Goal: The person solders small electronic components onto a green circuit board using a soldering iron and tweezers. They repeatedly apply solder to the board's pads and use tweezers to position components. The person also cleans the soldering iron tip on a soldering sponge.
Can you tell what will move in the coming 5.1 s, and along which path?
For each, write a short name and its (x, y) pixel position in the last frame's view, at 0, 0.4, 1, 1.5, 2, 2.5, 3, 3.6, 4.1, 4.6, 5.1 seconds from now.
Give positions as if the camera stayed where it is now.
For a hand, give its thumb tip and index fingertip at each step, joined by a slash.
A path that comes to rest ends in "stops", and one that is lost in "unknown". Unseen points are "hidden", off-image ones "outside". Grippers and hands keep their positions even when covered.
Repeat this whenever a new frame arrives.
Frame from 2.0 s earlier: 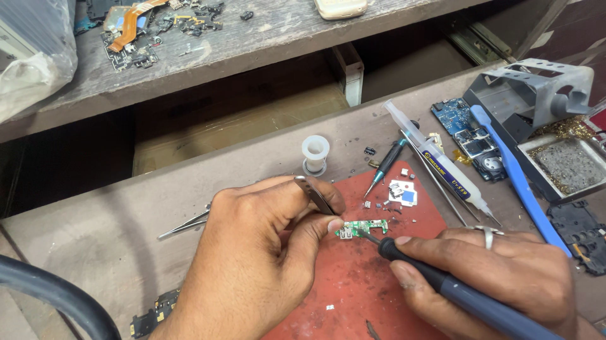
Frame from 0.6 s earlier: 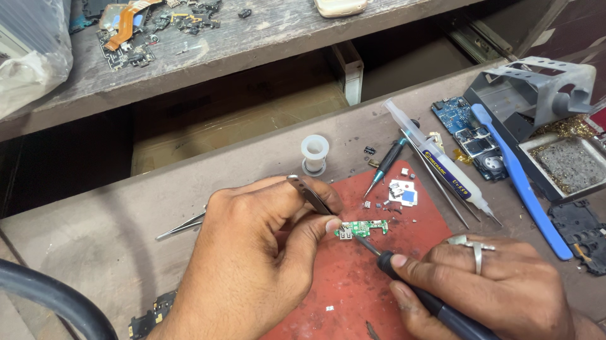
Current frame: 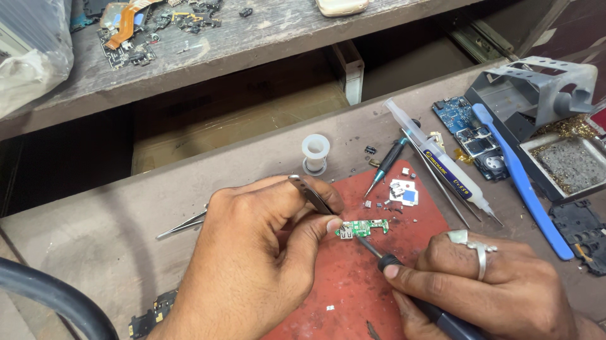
blue-gray soldering iron: (436, 313) (437, 314) (443, 310) (466, 281) (457, 295) (459, 294) (461, 298) (461, 296) (462, 288) (463, 270) (496, 266)
right hand: (403, 290)/(400, 271) (409, 284)/(396, 272) (405, 275)/(394, 262) (418, 274)/(403, 249) (415, 281)/(404, 261) (415, 281)/(404, 259) (416, 282)/(408, 250) (413, 280)/(406, 251) (418, 281)/(400, 257) (414, 267)/(396, 244) (439, 255)/(422, 224)

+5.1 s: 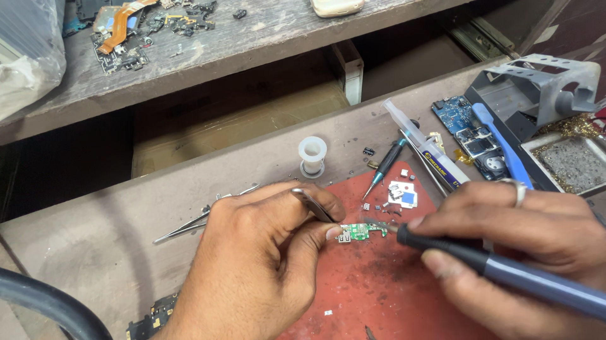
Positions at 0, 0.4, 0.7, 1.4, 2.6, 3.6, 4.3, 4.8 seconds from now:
blue-gray soldering iron: (492, 267) (481, 242) (465, 242) (463, 242) (467, 247) (466, 249) (465, 240) (458, 240)
right hand: (435, 257)/(418, 226) (421, 253)/(408, 219) (412, 255)/(400, 223) (409, 253)/(395, 224) (416, 255)/(399, 226) (412, 255)/(396, 226) (412, 251)/(396, 216) (404, 249)/(389, 224)

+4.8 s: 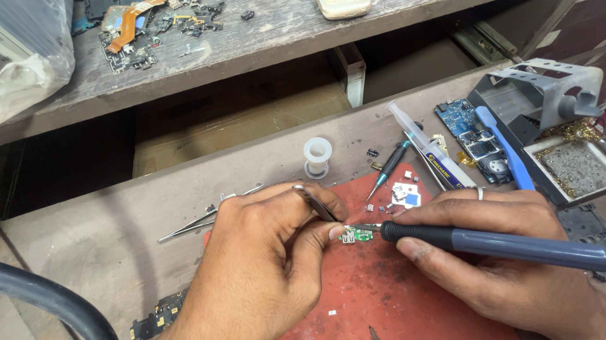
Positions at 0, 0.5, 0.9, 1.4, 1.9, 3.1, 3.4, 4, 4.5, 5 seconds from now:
blue-gray soldering iron: (464, 240) (464, 240) (457, 247) (457, 248) (462, 249) (475, 247) (476, 251) (471, 238) stops
right hand: (410, 249)/(394, 224) (411, 250)/(395, 223) (408, 255)/(391, 222) (408, 254)/(392, 222) (411, 253)/(393, 219) (422, 251)/(407, 223) (424, 256)/(411, 227) (417, 249)/(404, 224) stops

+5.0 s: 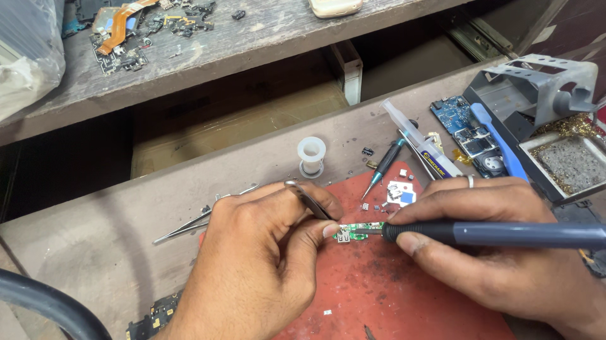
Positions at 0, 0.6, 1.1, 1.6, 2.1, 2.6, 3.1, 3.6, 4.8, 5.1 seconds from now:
blue-gray soldering iron: (466, 233) (467, 241) (465, 240) (464, 237) (463, 220) (465, 219) (508, 215) stops
dark metal tweezers: (311, 203) (310, 204) (310, 204) (311, 204) (311, 202) (310, 202) (310, 199) (318, 212) (304, 198) (292, 187)
left hand: (324, 224)/(334, 219) (325, 225)/(334, 220) (323, 226)/(333, 221) (323, 226)/(332, 220) (323, 224)/(332, 219) (323, 223)/(332, 220) (324, 223)/(328, 220) (334, 240)/(339, 228) (319, 221)/(311, 223) (311, 205)/(314, 197)
right hand: (409, 245)/(395, 224) (410, 252)/(393, 228) (412, 250)/(395, 227) (411, 251)/(394, 230) (414, 245)/(395, 227) (413, 243)/(392, 224) (447, 218)/(432, 198) (444, 216)/(427, 195) (446, 214)/(430, 192) (450, 212)/(441, 194)

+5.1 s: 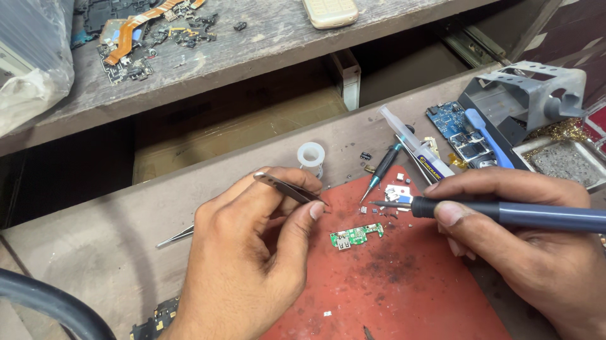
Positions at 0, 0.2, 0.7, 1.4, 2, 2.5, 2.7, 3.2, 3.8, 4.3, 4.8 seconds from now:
blue-gray soldering iron: (504, 212) (501, 212) (497, 219) (504, 215) (528, 199) (558, 193) (573, 192) stops
dark metal tweezers: (292, 189) (294, 189) (312, 200) (286, 184) (265, 138) (373, 127) (395, 118) (397, 126) (399, 123) (408, 131) (404, 122)
left hand: (310, 206)/(313, 198) (314, 203)/(315, 192) (330, 215)/(330, 208) (315, 197)/(314, 177) (299, 161)/(297, 139) (378, 158)/(382, 138) (404, 149)/(406, 129) (412, 152)/(404, 140) (413, 149)/(397, 144) (406, 150)/(416, 133) (417, 149)/(395, 146)
right hand: (446, 213)/(437, 195) (445, 213)/(436, 198) (438, 227)/(424, 200) (443, 216)/(438, 192) (464, 193)/(459, 172) (492, 177)/(489, 156) (504, 170)/(506, 145) (505, 175)/(507, 150) (506, 174)/(505, 150) stops

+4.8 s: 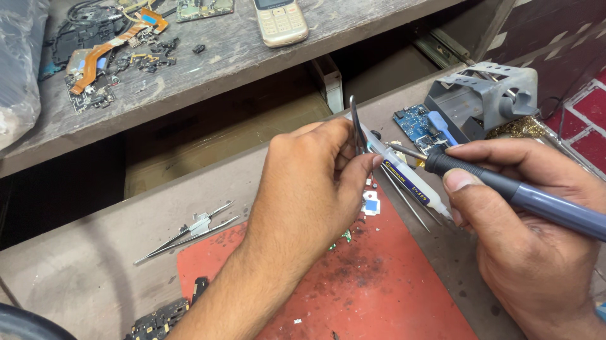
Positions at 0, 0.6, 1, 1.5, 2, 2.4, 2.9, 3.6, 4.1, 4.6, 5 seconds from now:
dark metal tweezers: (358, 132) (355, 136) (360, 183) (366, 199) (372, 189) (376, 189) (381, 194) (367, 218) (371, 210) (356, 210) (357, 209)
left hand: (372, 157)/(352, 156) (368, 173)/(362, 157) (349, 217)/(368, 195) (354, 217)/(375, 205) (379, 213)/(367, 200) (381, 213)/(371, 201) (380, 216)/(376, 198) (372, 236)/(371, 208) (372, 233)/(367, 211) (358, 228)/(353, 212) (358, 228)/(353, 213)

